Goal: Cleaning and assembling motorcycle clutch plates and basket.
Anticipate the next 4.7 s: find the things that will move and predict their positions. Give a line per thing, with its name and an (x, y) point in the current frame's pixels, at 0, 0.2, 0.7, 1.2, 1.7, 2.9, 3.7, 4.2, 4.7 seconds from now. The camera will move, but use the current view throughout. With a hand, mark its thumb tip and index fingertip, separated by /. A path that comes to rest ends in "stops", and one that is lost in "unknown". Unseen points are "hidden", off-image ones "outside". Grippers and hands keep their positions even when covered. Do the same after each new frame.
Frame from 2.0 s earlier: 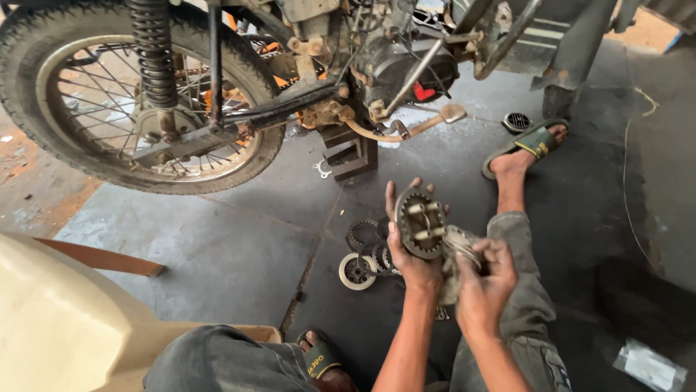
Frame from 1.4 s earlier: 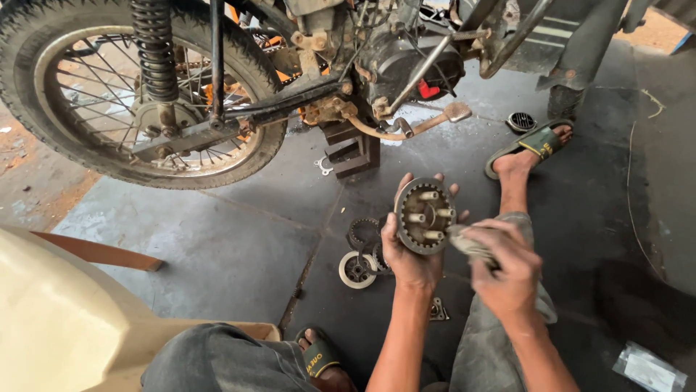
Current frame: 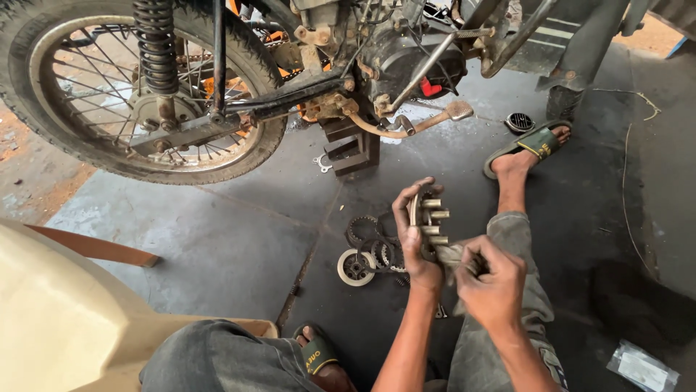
round metal clutch hub with four posts: (427, 222) (431, 220) (434, 225) (436, 227) (442, 228) (425, 224) (448, 228) (447, 228) (424, 222)
dirty grey cleaning rag: (457, 258) (452, 283) (466, 263) (512, 245) (479, 217) (500, 238) (475, 226) (474, 222) (358, 358)
left hand: (412, 229)/(417, 187) (421, 232)/(419, 188) (404, 223)/(421, 190) (394, 221)/(420, 187) (416, 235)/(441, 194) (401, 213)/(423, 183) (441, 233)/(456, 196) (443, 231)/(454, 197) (411, 214)/(423, 192)
right hand: (466, 261)/(470, 260) (464, 267)/(484, 260) (469, 264)/(464, 250) (519, 236)/(539, 217) (476, 220)/(470, 200) (503, 233)/(520, 221) (468, 224)/(460, 207) (466, 238)/(459, 226) (412, 358)/(403, 351)

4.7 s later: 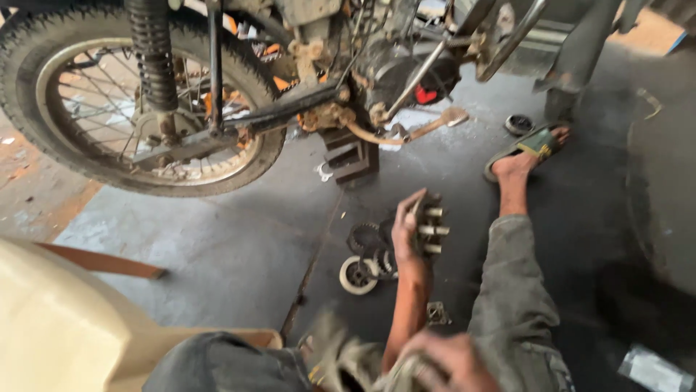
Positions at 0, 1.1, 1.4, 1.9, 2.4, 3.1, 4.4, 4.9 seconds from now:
round metal clutch hub with four posts: (427, 225) (446, 229) (445, 230) (452, 227) (456, 230) (447, 226) (445, 230) (450, 238)
dirty grey cleaning rag: (364, 363) (481, 226) (475, 243) (477, 224) (484, 227) (465, 222) (466, 247) (481, 266)
left hand: (414, 218)/(426, 195) (437, 233)/(452, 196) (437, 233)/(451, 197) (450, 234)/(458, 198) (452, 231)/(463, 201) (442, 221)/(453, 193) (442, 229)/(451, 199) (464, 249)/(461, 205)
right hand: (419, 362)/(409, 355) (473, 220)/(477, 214) (469, 212)/(472, 204) (473, 220)/(474, 210) (476, 221)/(479, 224) (471, 213)/(469, 212) (464, 225)/(462, 212) (466, 214)/(449, 216)

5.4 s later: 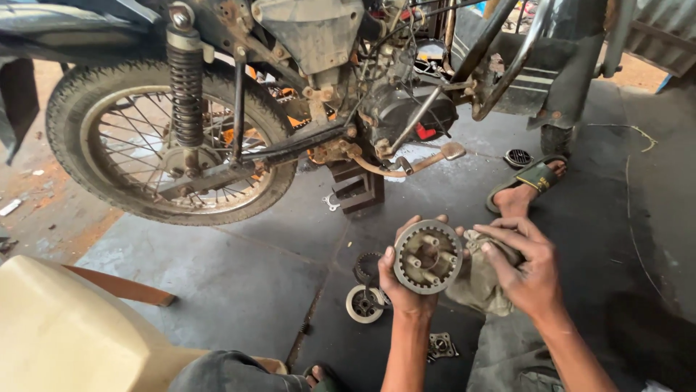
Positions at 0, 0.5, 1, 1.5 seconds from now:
dirty grey cleaning rag: (482, 274) (461, 285) (460, 280) (433, 263)
left hand: (389, 249)/(419, 218) (400, 250)/(425, 219) (400, 244)/(428, 215) (402, 240)/(425, 223)
right hand: (490, 245)/(485, 227) (459, 253)/(456, 241) (466, 252)/(462, 239) (423, 267)/(422, 258)

